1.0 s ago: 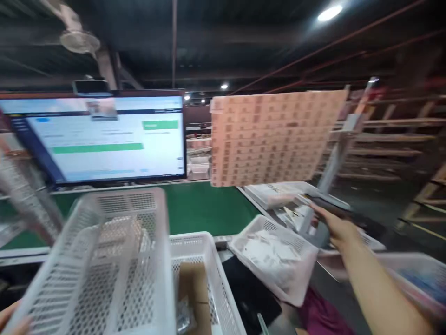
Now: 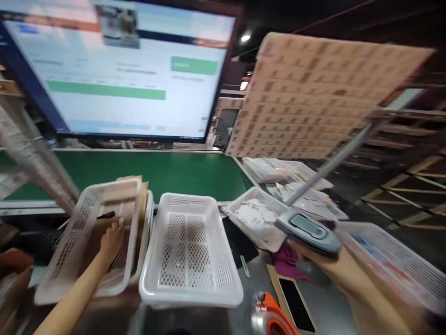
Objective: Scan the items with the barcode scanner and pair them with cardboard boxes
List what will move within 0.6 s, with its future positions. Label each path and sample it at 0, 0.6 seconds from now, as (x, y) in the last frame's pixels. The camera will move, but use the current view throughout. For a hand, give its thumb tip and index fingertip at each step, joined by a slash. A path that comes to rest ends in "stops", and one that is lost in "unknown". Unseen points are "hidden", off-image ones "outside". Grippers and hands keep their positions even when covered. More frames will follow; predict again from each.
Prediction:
white perforated plastic basket: (95, 238) (99, 228)
left hand: (120, 231)/(123, 233) (121, 224)/(116, 229)

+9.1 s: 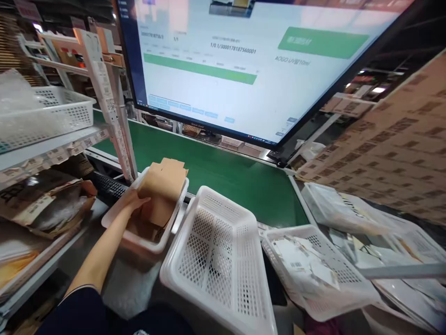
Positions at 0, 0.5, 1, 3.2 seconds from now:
gray handheld barcode scanner: hidden (321, 272) outside (278, 285)
bunch of flat brown cardboard box blanks: (159, 195) hidden hidden (212, 232)
small flat white packet: hidden hidden (148, 209) (177, 210)

